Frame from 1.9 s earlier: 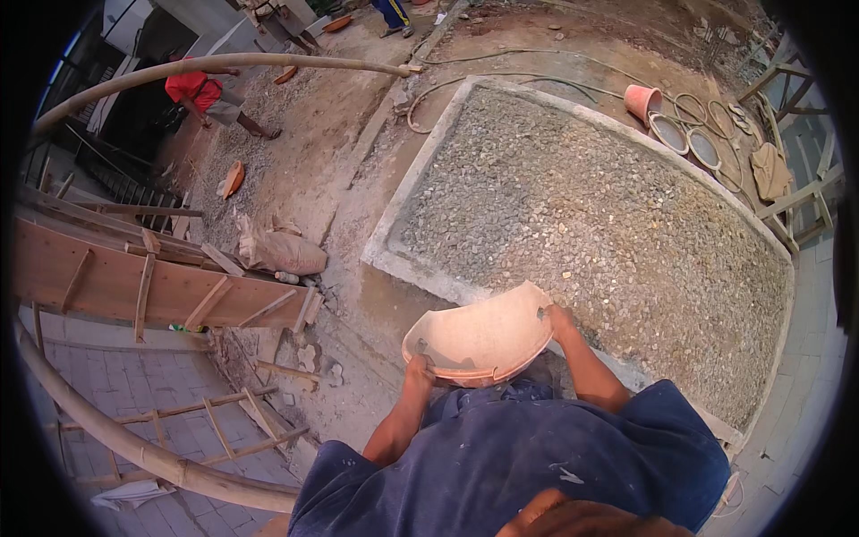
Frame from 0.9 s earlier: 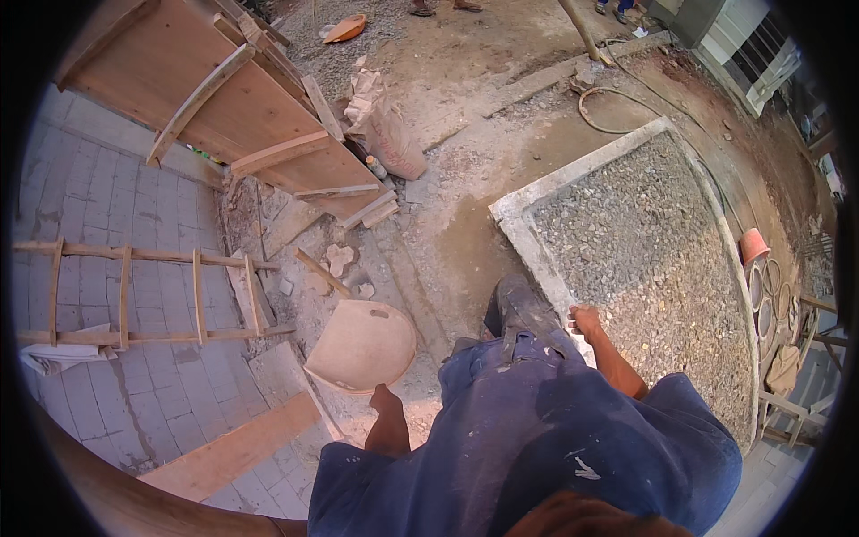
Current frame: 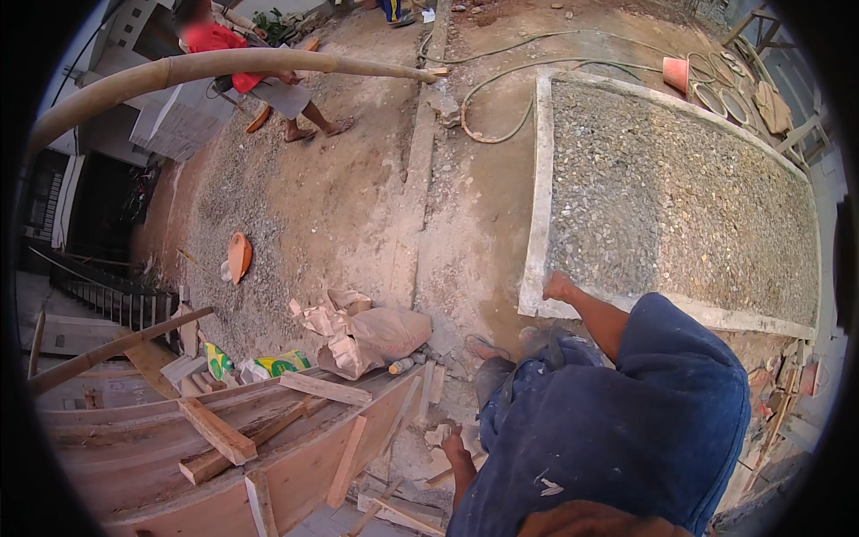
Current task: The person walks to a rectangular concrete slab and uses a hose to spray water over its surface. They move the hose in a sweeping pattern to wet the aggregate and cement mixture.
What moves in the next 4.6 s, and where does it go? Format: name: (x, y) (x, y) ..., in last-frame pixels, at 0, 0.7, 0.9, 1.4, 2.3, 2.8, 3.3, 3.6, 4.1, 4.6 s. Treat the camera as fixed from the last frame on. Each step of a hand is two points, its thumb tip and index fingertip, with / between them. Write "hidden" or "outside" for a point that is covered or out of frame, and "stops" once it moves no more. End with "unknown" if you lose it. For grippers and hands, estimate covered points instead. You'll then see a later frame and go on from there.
left hand: (459, 427)/(448, 427) (377, 342)/(373, 339) (374, 296)/(372, 291) (380, 219)/(380, 219) (391, 158)/(389, 164) (428, 72)/(429, 78) (450, 54)/(448, 60) outside outside (570, 0)/(579, 1)
right hand: (542, 297)/(552, 287) (518, 291)/(524, 296) (525, 286)/(530, 293) (499, 206)/(508, 215) (504, 204)/(506, 213) (539, 100)/(539, 110) (557, 106)/(557, 115) (557, 36)/(553, 43) (585, 43)/(582, 51) (608, 42)/(606, 49)

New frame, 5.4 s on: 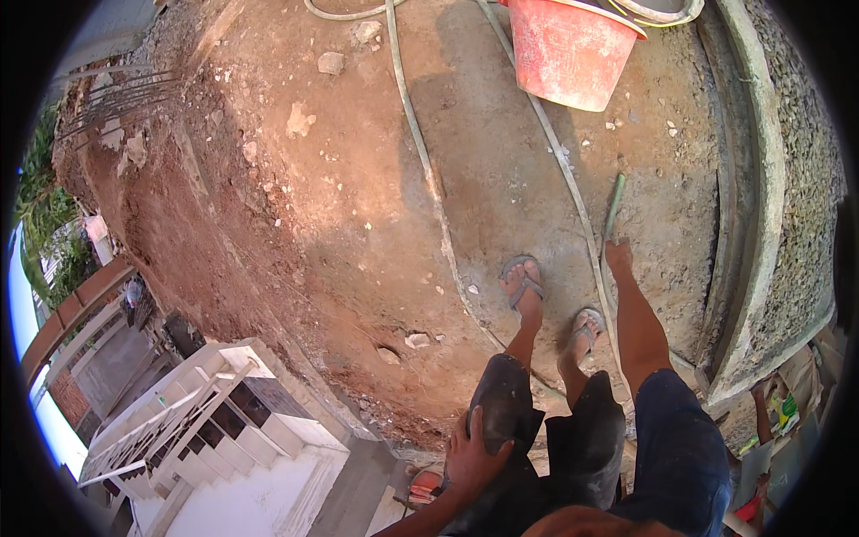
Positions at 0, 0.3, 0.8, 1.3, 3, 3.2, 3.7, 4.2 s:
green water hose: (612, 228) (610, 214) (701, 376) (616, 386) hidden hidden hidden hidden
left hand: (509, 442)/(475, 408) (502, 437)/(471, 399) (535, 448)/(534, 414) (261, 358)/(261, 354) unknown
right hand: (609, 239)/(619, 240) (605, 224)/(613, 232) (710, 425)/(712, 421) (654, 434)/(625, 437) unknown

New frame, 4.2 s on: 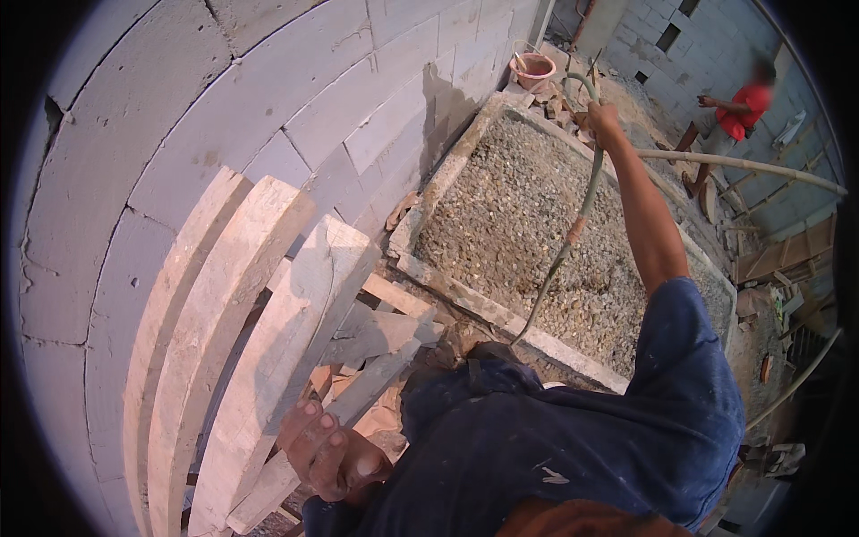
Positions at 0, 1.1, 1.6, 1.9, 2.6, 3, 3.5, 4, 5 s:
green water hose: (588, 199) (586, 191) (594, 198) (597, 200) (607, 211) (612, 214) (611, 220) (618, 210) (605, 183)
left hand: (370, 450)/(337, 424) (224, 371)/(197, 366) (216, 353)/(187, 344) (215, 353)/(187, 345) (222, 350)/(200, 343) (221, 351)/(202, 344) (216, 350)/(197, 347) (210, 353)/(189, 350) (212, 347)/(178, 344)
right hand: (590, 104)/(591, 116) (583, 114)/(587, 123) (593, 124)/(596, 131) (598, 125)/(602, 128) (612, 135)/(613, 136) (616, 139)/(618, 146) (616, 143)/(617, 151) (616, 137)/(616, 148) (594, 129)/(593, 130)

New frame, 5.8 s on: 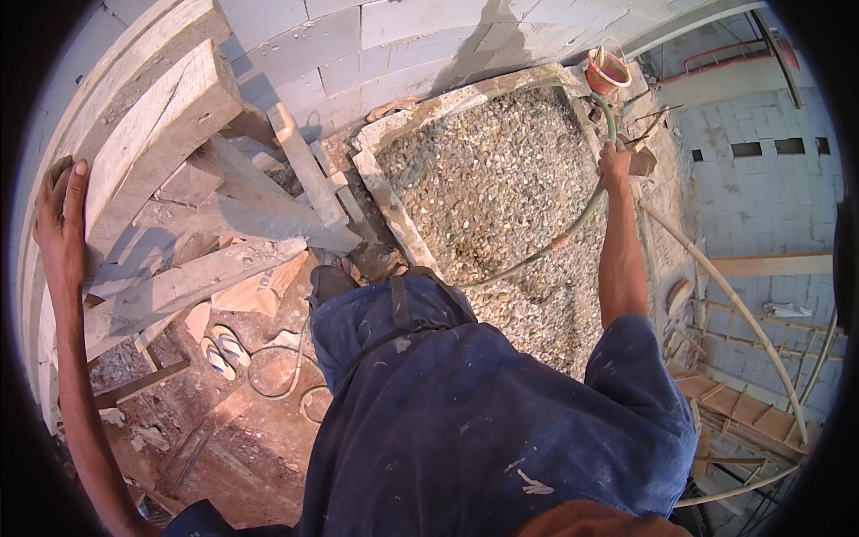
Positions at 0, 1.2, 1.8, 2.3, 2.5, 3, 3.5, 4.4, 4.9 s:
green water hose: (591, 205) (566, 228) (535, 243) (539, 252) (540, 246) (552, 249) (534, 266) (507, 260) (497, 261)
left hand: (81, 170)/(67, 161) (72, 174)/(65, 171) (67, 276)/(63, 234) (495, 322)/(503, 268) (496, 309)/(498, 264) (505, 303)/(501, 294) (481, 328)/(476, 328) (469, 337)/(460, 333) (462, 329)/(458, 330)
right hand: (606, 139)/(605, 141) (579, 156)/(581, 157) (551, 178)/(554, 178) (591, 188)/(587, 181) (604, 183)/(599, 176) (619, 171)/(614, 171) (602, 181)/(603, 174) (561, 179)/(560, 172) (551, 176)/(550, 172)

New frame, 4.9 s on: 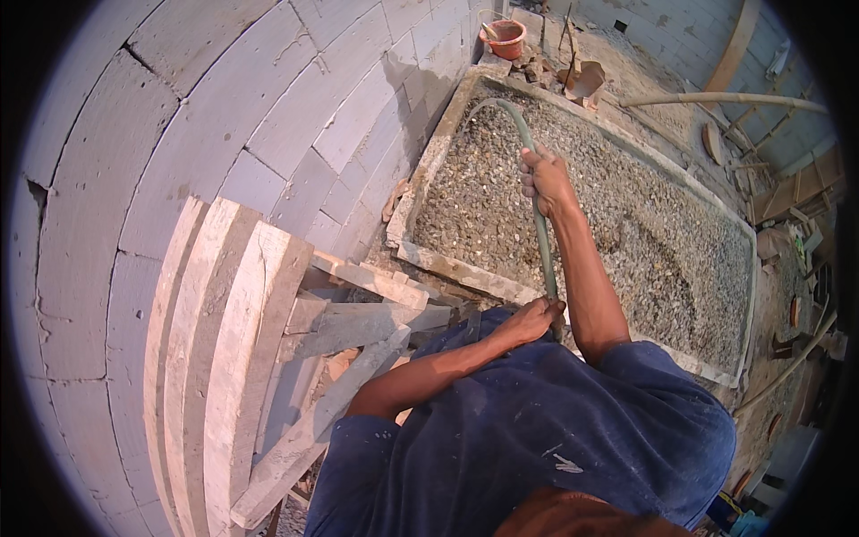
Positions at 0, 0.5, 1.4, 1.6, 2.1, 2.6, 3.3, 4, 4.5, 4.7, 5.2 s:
green water hose: (542, 235) (542, 239) (533, 253) (533, 254) (534, 255) (533, 255) (530, 263) (529, 274) (528, 277) (526, 278) (521, 281)
left hand: (560, 303)/(560, 308) (564, 306)/(561, 310) (558, 319)/(556, 319) (562, 319)/(551, 323) (560, 324)/(554, 322) (559, 324)/(557, 323) (561, 332)/(558, 330) (547, 340)/(559, 337) stops
right hand: (523, 150)/(520, 148) (523, 156)/(520, 154) (512, 177)/(509, 171) (512, 176)/(507, 171) (513, 177)/(509, 174) (509, 183)/(505, 178) (499, 192)/(498, 196) (494, 205)/(493, 209) (492, 207)/(492, 213) (490, 210)/(489, 218) (481, 218)/(480, 223)

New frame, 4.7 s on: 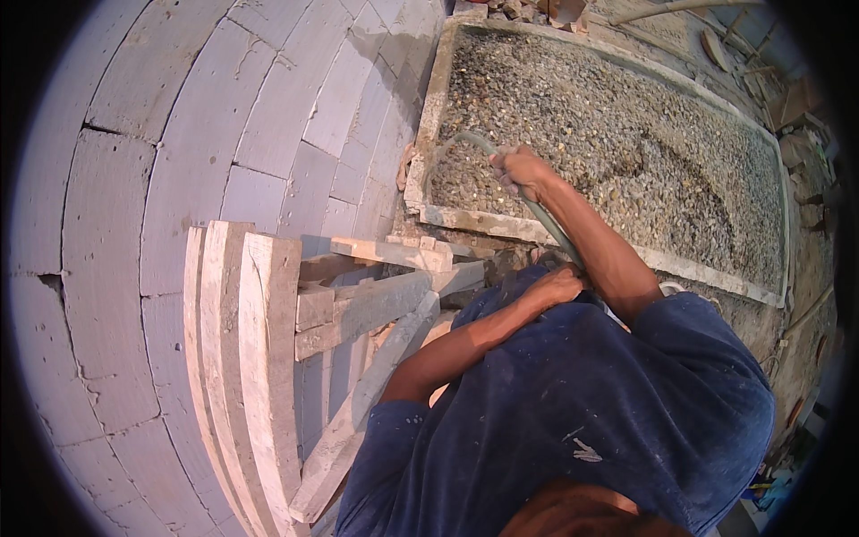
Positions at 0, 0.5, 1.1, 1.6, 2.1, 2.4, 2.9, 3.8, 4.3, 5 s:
green water hose: (545, 219) (540, 224) (536, 228) (532, 231) (532, 232) (531, 232) (542, 240) (556, 246) (568, 252) (569, 256)
left hand: (580, 288)/(591, 286) (581, 284)/(590, 282) (584, 286)/(594, 278) (582, 285)/(592, 276) (584, 283)/(591, 275) (583, 283)/(588, 276) (588, 296)/(595, 293) (587, 310)/(594, 306) (583, 329)/(591, 321) (579, 334)/(589, 326)
right hand: (491, 156)/(492, 164) (483, 166)/(485, 172) (480, 175)/(481, 181) (475, 179)/(479, 186) (474, 179)/(480, 190) (475, 181)/(479, 192) (496, 192)/(497, 200) (519, 199)/(519, 203) (535, 199)/(537, 205) (539, 200)/(541, 207)

